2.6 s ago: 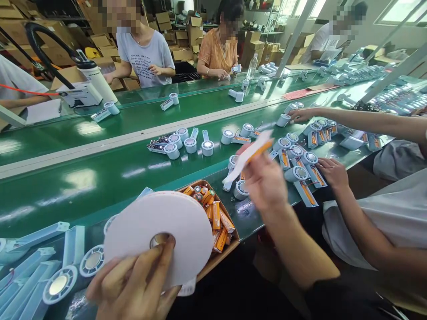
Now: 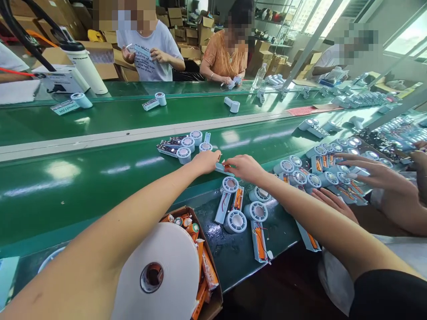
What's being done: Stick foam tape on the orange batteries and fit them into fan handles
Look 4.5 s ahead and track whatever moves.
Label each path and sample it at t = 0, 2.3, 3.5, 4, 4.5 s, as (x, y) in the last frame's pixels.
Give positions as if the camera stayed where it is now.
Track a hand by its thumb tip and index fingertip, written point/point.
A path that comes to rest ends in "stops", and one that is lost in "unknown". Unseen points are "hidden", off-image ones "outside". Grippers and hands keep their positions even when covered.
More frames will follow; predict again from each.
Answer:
white foam tape roll: (152, 276) (47, 314) (98, 311) (64, 304) (145, 275)
orange battery: (226, 165) (236, 177) (236, 177) (236, 177) hidden
orange battery: hidden hidden outside (157, 264) (307, 165)
light blue handheld fan housing: (219, 166) (227, 173) stops
left hand: (215, 162)/(217, 161) outside outside outside outside/(150, 287)
right hand: (225, 168)/(222, 166) outside/(148, 302) outside (137, 308)/(165, 230) (294, 176)/(304, 163)

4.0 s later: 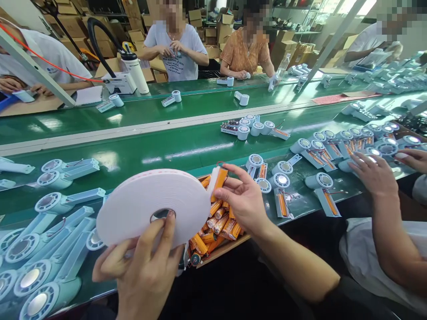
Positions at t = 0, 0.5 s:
white foam tape roll: (156, 212) (196, 213)
orange battery: (218, 182) (324, 123)
left hand: (176, 241)/(169, 217) (202, 242)/(203, 213)
right hand: (213, 197)/(219, 169) (313, 129)/(323, 125)

